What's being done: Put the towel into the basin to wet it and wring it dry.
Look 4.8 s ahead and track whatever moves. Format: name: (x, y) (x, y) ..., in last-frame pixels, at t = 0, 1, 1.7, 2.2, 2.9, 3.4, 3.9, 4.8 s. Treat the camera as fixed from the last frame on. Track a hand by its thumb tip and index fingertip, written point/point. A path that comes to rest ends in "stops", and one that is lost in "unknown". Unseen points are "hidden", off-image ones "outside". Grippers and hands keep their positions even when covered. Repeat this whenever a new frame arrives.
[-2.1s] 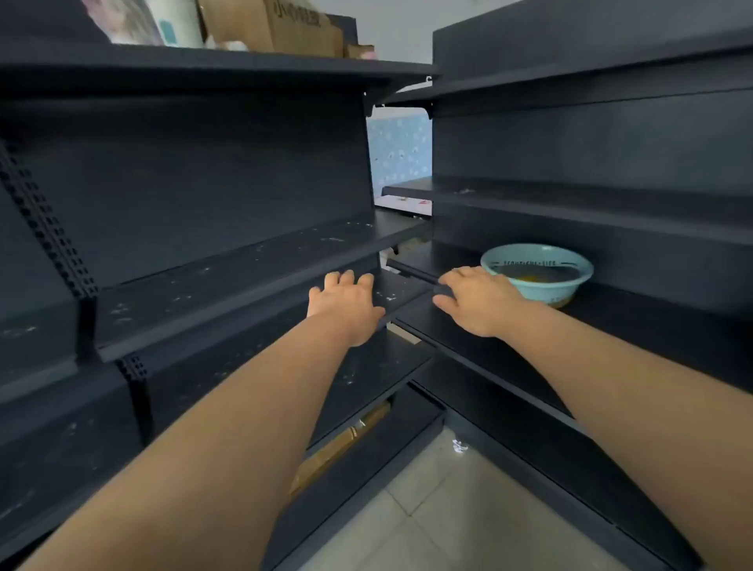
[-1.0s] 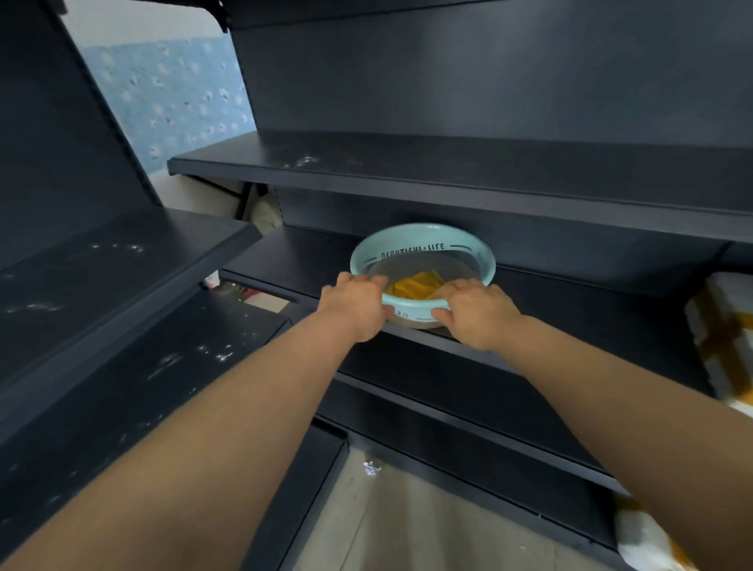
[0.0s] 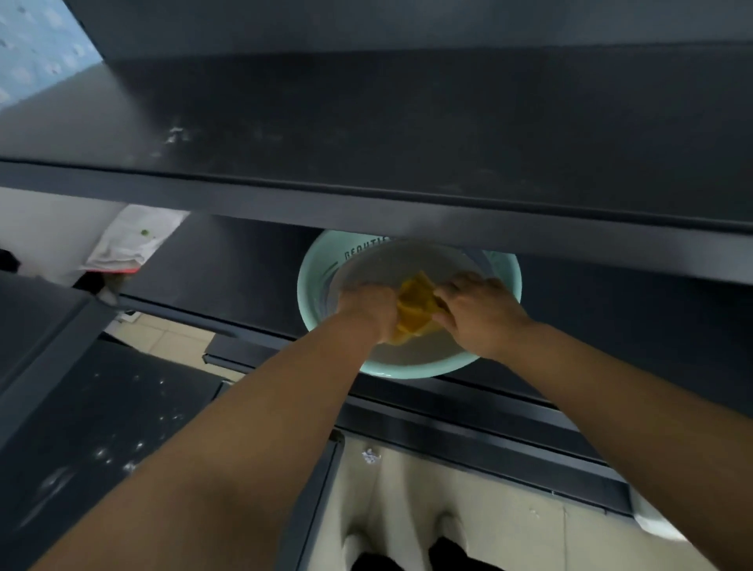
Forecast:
yellow towel: (415, 306) (373, 306) (388, 299) (398, 309) (395, 300) (405, 309) (404, 312) (390, 282)
left hand: (398, 318)/(387, 316) (359, 278)/(375, 272) (396, 329)/(382, 282) (384, 334)/(373, 264) (397, 314)/(381, 293) (390, 314)/(384, 293) (397, 308)/(391, 298) (381, 280)/(372, 281)
right hand: (432, 307)/(438, 291) (381, 316)/(389, 295) (399, 293)/(379, 271) (403, 300)/(391, 282) (388, 276)/(383, 266) (386, 288)/(392, 279) (380, 285)/(393, 276) (389, 280)/(388, 238)

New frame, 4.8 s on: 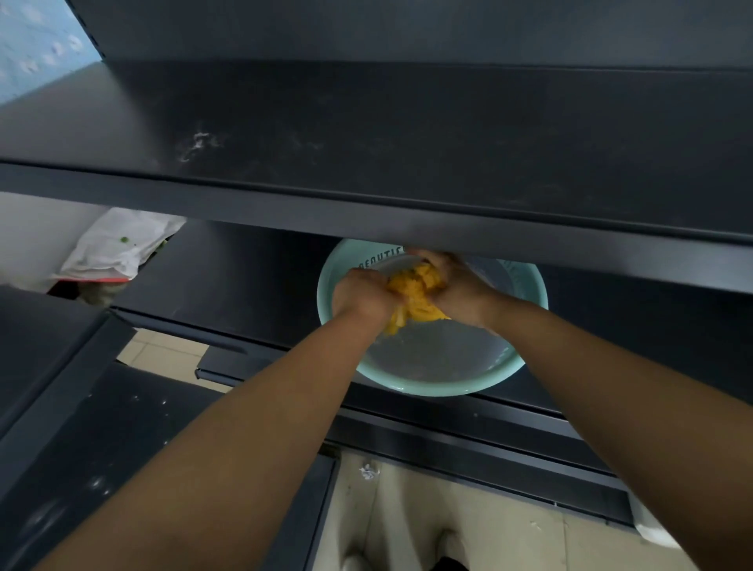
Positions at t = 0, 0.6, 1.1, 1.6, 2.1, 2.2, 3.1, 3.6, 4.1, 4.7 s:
yellow towel: (415, 295) (438, 286) (443, 307) (427, 309) (423, 308) (424, 309) (423, 301) (426, 299) (425, 305) (430, 299)
left hand: (407, 293)/(396, 294) (436, 315)/(410, 290) (441, 324)/(426, 307) (435, 323)/(418, 311) (430, 322)/(415, 317) (430, 326)/(417, 318) (424, 329)/(402, 282) (434, 325)/(420, 293) (422, 324)/(419, 328) (417, 321)/(420, 308)
right hand: (416, 294)/(413, 250) (431, 270)/(432, 260) (409, 289)/(431, 273) (405, 287)/(408, 276) (406, 288)/(409, 281) (406, 290)/(411, 284) (405, 284)/(419, 266) (416, 291)/(416, 269) (420, 289)/(423, 286) (420, 284)/(423, 250)

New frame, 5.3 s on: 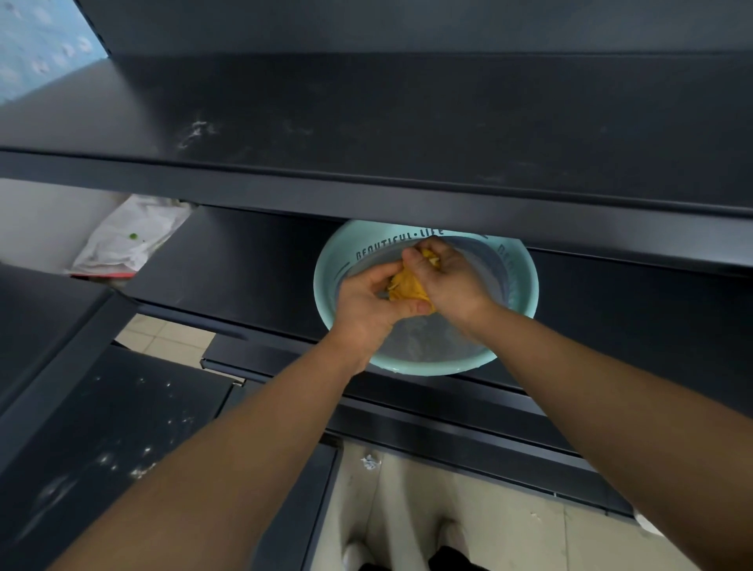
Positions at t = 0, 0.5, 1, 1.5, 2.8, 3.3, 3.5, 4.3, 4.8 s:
yellow towel: (411, 280) (409, 291) (413, 301) (423, 282) (421, 296) (401, 282) (410, 280) (267, 332) outside
left hand: (431, 310)/(413, 267) (419, 316)/(404, 291) (417, 326)/(405, 303) (427, 308)/(405, 273) (420, 321)/(416, 318) (394, 306)/(394, 285) (402, 284)/(402, 271) (237, 327)/(222, 283) outside
right hand: (406, 243)/(407, 251) (397, 256)/(401, 269) (400, 265)/(403, 274) (396, 254)/(398, 247) (413, 268)/(421, 293) (385, 300)/(384, 244) (401, 304)/(413, 228) (291, 389)/(280, 324) outside/(98, 569)

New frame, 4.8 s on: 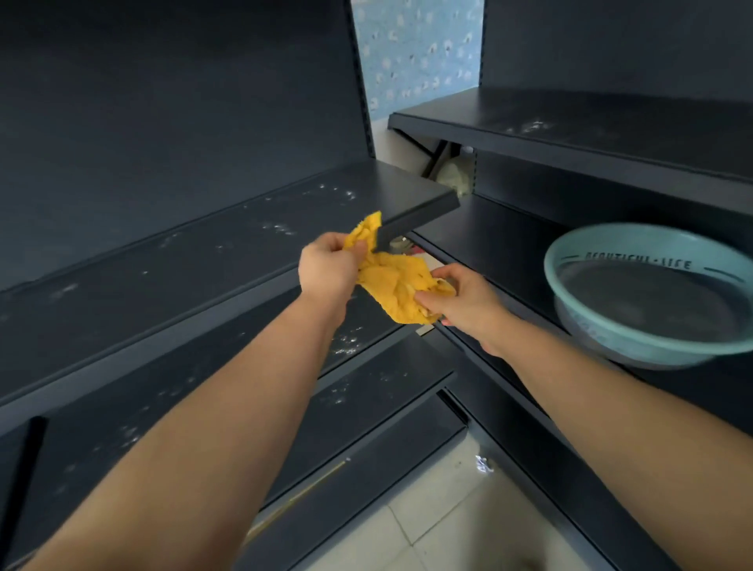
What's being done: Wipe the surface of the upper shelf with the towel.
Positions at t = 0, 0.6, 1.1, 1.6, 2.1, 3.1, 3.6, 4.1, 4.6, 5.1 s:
yellow towel: (397, 279) (303, 336) (398, 333) (396, 275) (387, 258) (338, 213) (296, 187) (287, 171) (280, 168) (320, 213)
left hand: (362, 244)/(362, 248) (300, 248)/(299, 250) (382, 285)/(365, 273) (319, 261)/(322, 251) (337, 242)/(325, 257) (280, 115)/(274, 123) (248, 80)/(252, 87) (180, 86)/(187, 93) (220, 152)/(225, 157) (339, 221)/(357, 200)
right hand: (413, 295)/(425, 279) (377, 329)/(359, 301) (388, 278)/(387, 283) (421, 197)/(422, 224) (410, 166)/(410, 189) (426, 150)/(418, 146) (308, 180)/(312, 193) (322, 160)/(319, 153) (348, 153)/(336, 155) (393, 187)/(379, 190)

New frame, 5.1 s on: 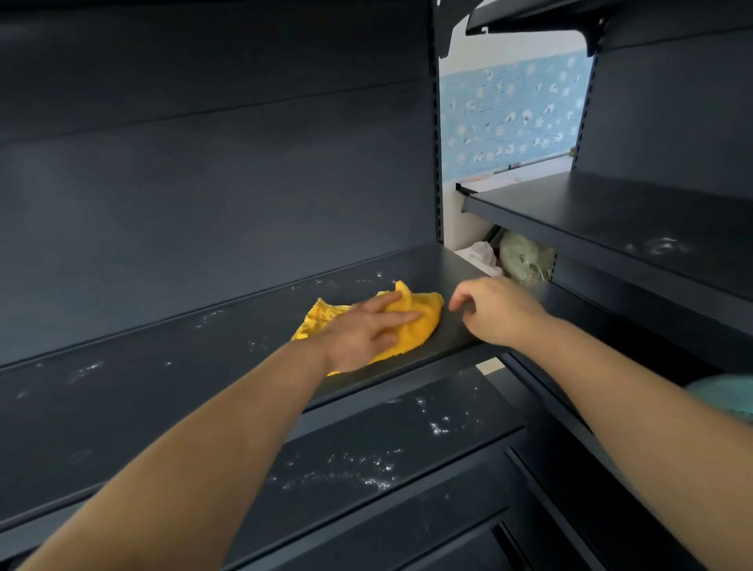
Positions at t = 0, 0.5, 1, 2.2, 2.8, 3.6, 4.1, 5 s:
yellow towel: (374, 324) (410, 304) (378, 277) (336, 291) (438, 294) (239, 365) (339, 332) (260, 351)
left hand: (395, 337)/(420, 312) (445, 306)/(460, 285) (410, 266)/(415, 251) (368, 280)/(367, 265) (476, 293)/(487, 274) (284, 357)/(272, 332) (380, 318)/(364, 302) (121, 394)/(135, 387)
right hand: (468, 306)/(449, 305) (488, 298)/(480, 286) (476, 287)/(459, 284) (496, 290)/(480, 278) (522, 312)/(503, 292) (396, 336)/(383, 328) (422, 314)/(402, 303) (227, 355)/(248, 310)

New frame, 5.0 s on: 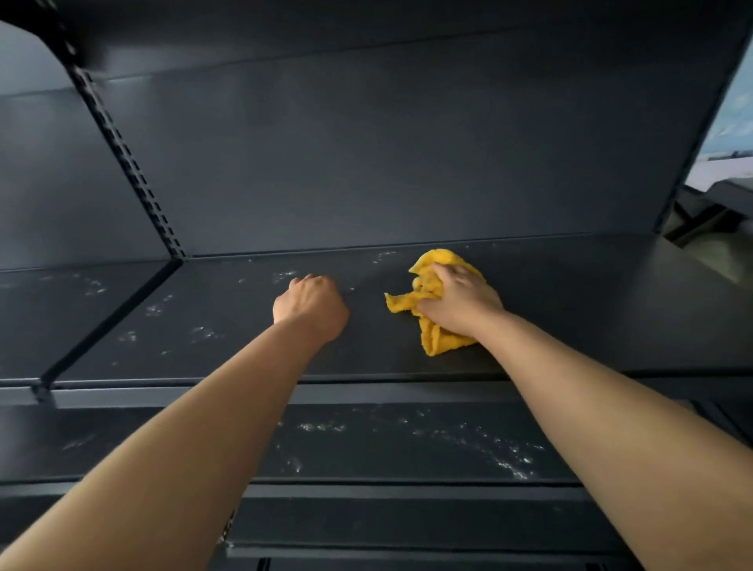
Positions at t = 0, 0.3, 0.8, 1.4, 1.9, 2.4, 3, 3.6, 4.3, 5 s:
yellow towel: (440, 301) (407, 302) (508, 284) (492, 267) (426, 272) (325, 282) (244, 308) (302, 309) (268, 336) (90, 362)
left hand: (321, 304)/(328, 301) (339, 301)/(348, 301) (386, 290)/(389, 291) (380, 283)/(387, 282) (297, 286)/(305, 272) (202, 298)/(219, 287) (170, 292)/(180, 289) (329, 297)/(313, 271) (285, 325)/(279, 299) (101, 337)/(95, 317)
right hand: (413, 296)/(434, 258) (391, 300)/(401, 268) (501, 282)/(528, 240) (475, 258)/(487, 224) (409, 263)/(417, 231) (303, 276)/(316, 242) (222, 314)/(235, 266) (406, 312)/(391, 290) (370, 332)/(363, 319) (215, 332)/(227, 329)

